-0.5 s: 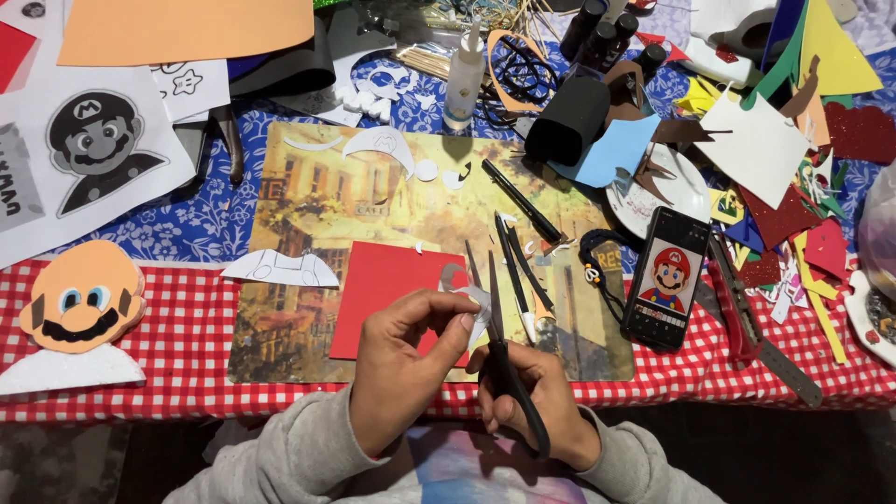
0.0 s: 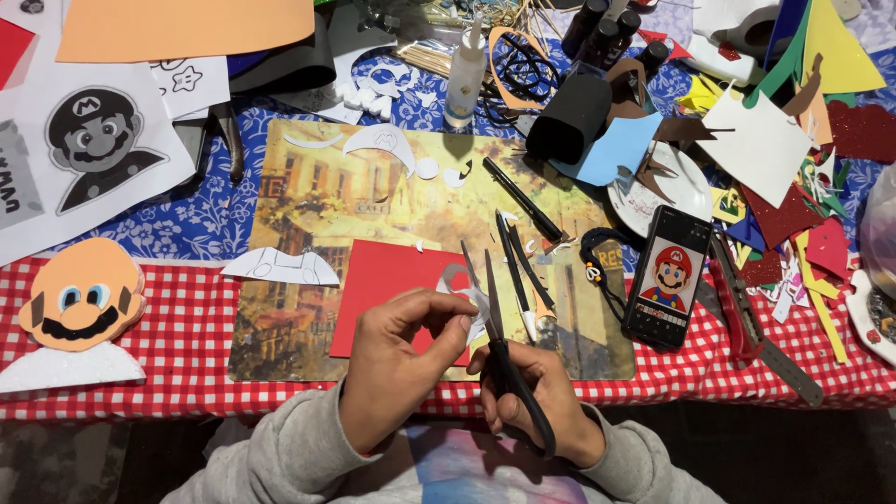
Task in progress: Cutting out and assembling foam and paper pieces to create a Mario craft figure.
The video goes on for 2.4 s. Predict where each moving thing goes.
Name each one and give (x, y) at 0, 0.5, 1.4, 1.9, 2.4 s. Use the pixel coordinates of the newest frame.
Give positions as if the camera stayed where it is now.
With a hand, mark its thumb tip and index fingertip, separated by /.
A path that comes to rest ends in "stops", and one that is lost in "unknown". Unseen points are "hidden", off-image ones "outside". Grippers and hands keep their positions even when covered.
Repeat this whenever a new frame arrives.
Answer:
black-handled scissors: (498, 347) (497, 347) (494, 349) (496, 352) (554, 262)
left hand: (464, 322)/(471, 313) (461, 322)/(468, 312) (457, 321)/(464, 311) (456, 316)/(461, 305) (469, 313)/(476, 293)
right hand: (505, 405)/(473, 371) (504, 406)/(473, 372) (500, 405)/(475, 373) (500, 407)/(474, 377) (509, 322)/(517, 282)

